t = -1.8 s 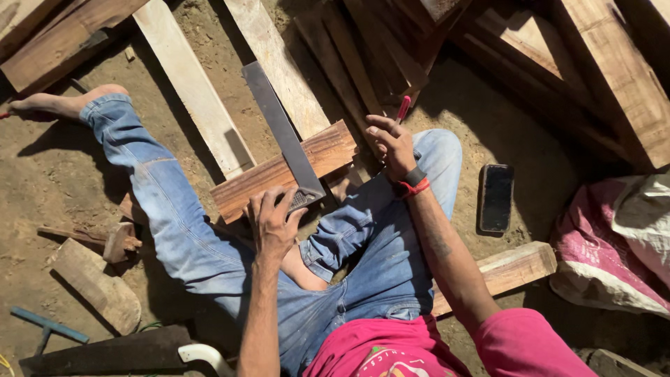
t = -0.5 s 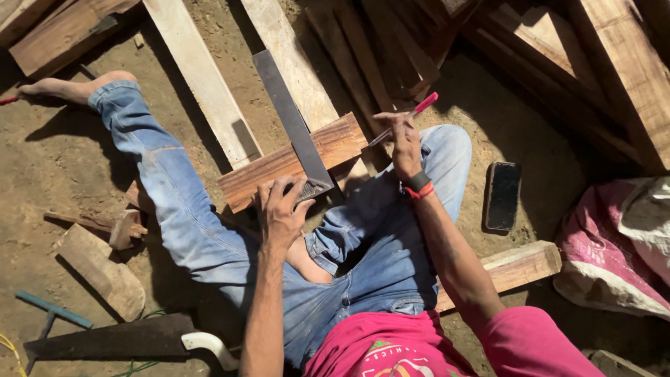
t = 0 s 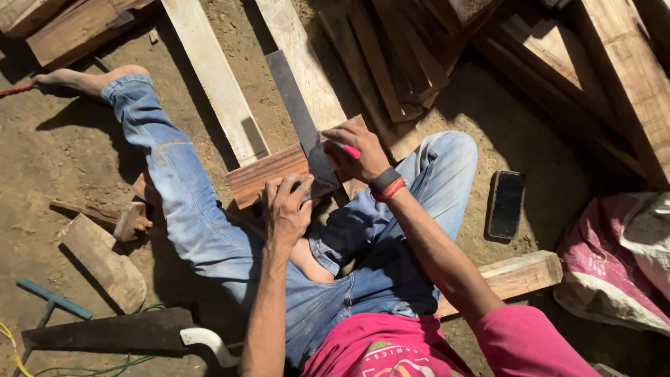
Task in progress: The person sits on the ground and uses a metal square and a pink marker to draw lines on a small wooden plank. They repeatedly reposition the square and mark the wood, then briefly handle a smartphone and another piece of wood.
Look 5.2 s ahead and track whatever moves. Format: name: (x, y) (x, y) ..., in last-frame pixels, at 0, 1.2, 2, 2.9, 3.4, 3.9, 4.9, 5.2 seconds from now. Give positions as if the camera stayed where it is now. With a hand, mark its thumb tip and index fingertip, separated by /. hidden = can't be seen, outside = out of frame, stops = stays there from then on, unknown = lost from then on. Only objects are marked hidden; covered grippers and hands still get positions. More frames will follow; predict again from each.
metal try square: (303, 128) (303, 128) (300, 125) (304, 128) (297, 159) (322, 166) (285, 138) (283, 141)
pink marker pen: (345, 149) (342, 147) (336, 135) (370, 154) (306, 181) (306, 203) (233, 195) (234, 197)
left hand: (311, 202)/(311, 179) (311, 203)/(309, 181) (314, 202)/(310, 183) (318, 203)/(312, 179) (339, 216)/(315, 193) (321, 205)/(323, 202) (254, 193)/(242, 190) (256, 194)/(242, 190)
right hand: (327, 149)/(323, 132) (330, 152)/(325, 139) (324, 138)/(321, 128) (354, 179)/(353, 183) (328, 235)/(319, 194) (317, 241)/(326, 232) (325, 196)/(313, 175) (327, 195)/(310, 174)

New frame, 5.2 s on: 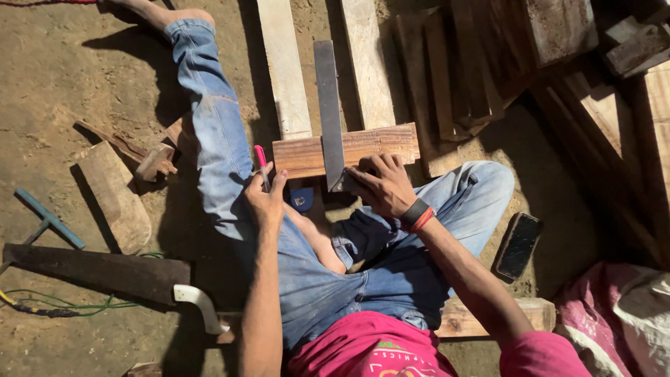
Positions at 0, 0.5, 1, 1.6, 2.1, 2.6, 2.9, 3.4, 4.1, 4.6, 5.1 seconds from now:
metal try square: (331, 126) (331, 125) (330, 125) (331, 124) (328, 123) (327, 127) (327, 126) (496, 129) (476, 123) (400, 154) (405, 123)
pink marker pen: (263, 168) (265, 166) (246, 154) (274, 168) (315, 184) (305, 131) (303, 206) (291, 161) (296, 241) (401, 106) (336, 124)
short striped wooden plank: (345, 152) (345, 152) (345, 152) (345, 152) (345, 152) (345, 152) (345, 152) (345, 151) (352, 190) (456, 52) hidden
left hand: (285, 170)/(271, 163) (286, 171)/(273, 163) (262, 152)/(270, 151) (292, 151)/(291, 142) (325, 169)/(319, 165) (318, 126)/(311, 141) (319, 195)/(318, 187) (307, 187)/(301, 134) (317, 228)/(335, 226) (447, 97)/(433, 86) (348, 124)/(353, 91)
right hand: (357, 189)/(348, 165) (358, 189)/(348, 165) (356, 191)/(348, 167) (357, 190)/(348, 166) (354, 190)/(345, 168) (353, 193)/(344, 171) (355, 192)/(344, 170) (462, 194)/(472, 170) (459, 194)/(462, 168) (405, 198)/(412, 172) (402, 198)/(411, 174)

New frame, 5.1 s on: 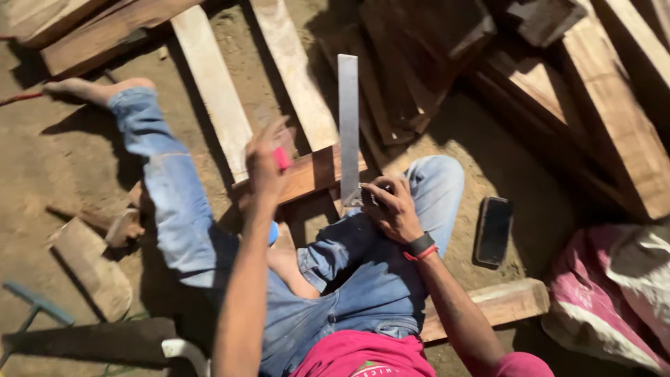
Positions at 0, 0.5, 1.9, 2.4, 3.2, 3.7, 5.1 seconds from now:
metal try square: (349, 138) (281, 157) (277, 157) (276, 157) (275, 159) (277, 161) (295, 145)
pink marker pen: (280, 155) (236, 214) (237, 212) (252, 191) (266, 182) (235, 168) (390, 168)
left hand: (292, 151)/(287, 121) (255, 199)/(235, 188) (257, 199)/(236, 188) (257, 174)/(255, 166) (276, 183)/(279, 195) (245, 150)/(242, 138) (306, 217)/(301, 193)
right hand: (365, 210)/(365, 185) (318, 212)/(307, 193) (317, 210)/(302, 191) (316, 210)/(302, 192) (317, 211)/(302, 195) (317, 211)/(304, 194) (383, 176)/(380, 169)

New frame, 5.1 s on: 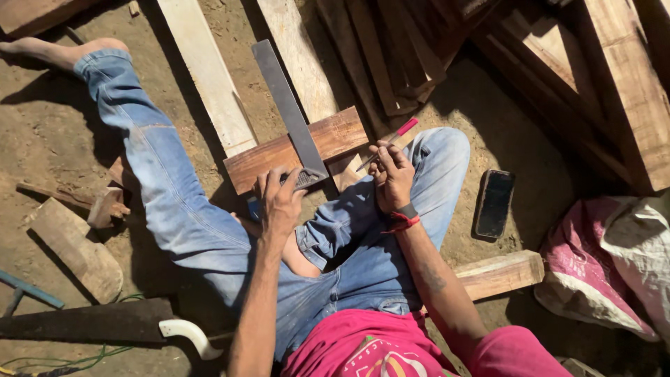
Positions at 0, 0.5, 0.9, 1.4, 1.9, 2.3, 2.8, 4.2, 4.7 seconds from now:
pink marker pen: (390, 141) (391, 143) (377, 134) (341, 155) (316, 90) (326, 109) (355, 161) (411, 135) (409, 137)
right hand: (383, 149)/(380, 142) (385, 150)/(381, 143) (356, 137)/(362, 130) (335, 157)/(327, 144) (313, 117)/(318, 105) (312, 119)/(315, 113) (349, 173)/(347, 165) (398, 141)/(391, 138) (397, 142)/(389, 139)

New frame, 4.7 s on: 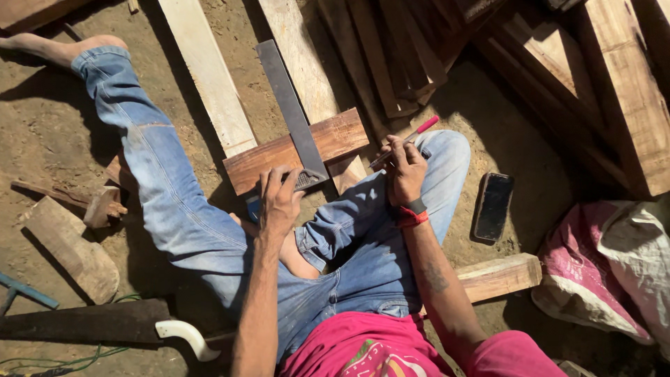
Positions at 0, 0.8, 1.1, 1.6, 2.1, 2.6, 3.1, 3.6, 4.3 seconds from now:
metal try square: (292, 116) (293, 116) (293, 116) (293, 117) (296, 118) (296, 118) (296, 117) (239, 131) (177, 181)
pink marker pen: (409, 138) (407, 138) (407, 138) (404, 138) (338, 134) (337, 131) (353, 171) (367, 124) (262, 105)
short reddish-brown wooden plank: (296, 151) (296, 151) (296, 151) (296, 151) (296, 151) (296, 151) (296, 151) (296, 151) (260, 125)
left hand: (302, 195)/(300, 170) (303, 194)/(300, 170) (304, 194)/(300, 170) (303, 194)/(300, 170) (298, 191)/(299, 169) (296, 192)/(300, 170) (302, 193)/(301, 169) (274, 202)/(258, 181) (233, 212)/(207, 205)
right hand: (397, 143)/(389, 140) (396, 142)/(388, 139) (396, 142)/(387, 139) (382, 146)/(382, 138) (320, 136)/(318, 125) (323, 150)/(326, 140) (338, 171)/(332, 163) (363, 143)/(357, 131) (274, 159)/(260, 79)

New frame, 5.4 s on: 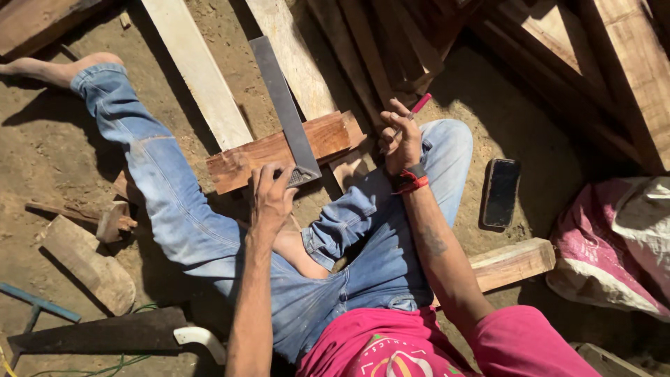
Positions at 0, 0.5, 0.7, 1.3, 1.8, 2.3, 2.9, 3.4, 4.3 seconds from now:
metal try square: (287, 113) (288, 112) (287, 112) (289, 111) (289, 114) (290, 114) (290, 113) (291, 113) (330, 137)
pink marker pen: (412, 111) (411, 112) (411, 114) (409, 117) (332, 133) (336, 126) (339, 145) (342, 148) (321, 182)
left hand: (295, 192)/(293, 165) (296, 192)/(295, 166) (296, 192)/(295, 165) (297, 190)/(296, 165) (295, 190)/(297, 166) (296, 190)/(296, 166) (295, 190)/(298, 166) (297, 190)/(297, 166) (320, 202)/(305, 186)
right hand: (396, 114)/(393, 98) (392, 114)/(391, 100) (393, 112)/(390, 98) (409, 106)/(386, 104) (316, 130)/(313, 118) (320, 144)/(320, 140) (325, 154)/(323, 149) (328, 159)/(326, 153) (323, 219)/(325, 207)

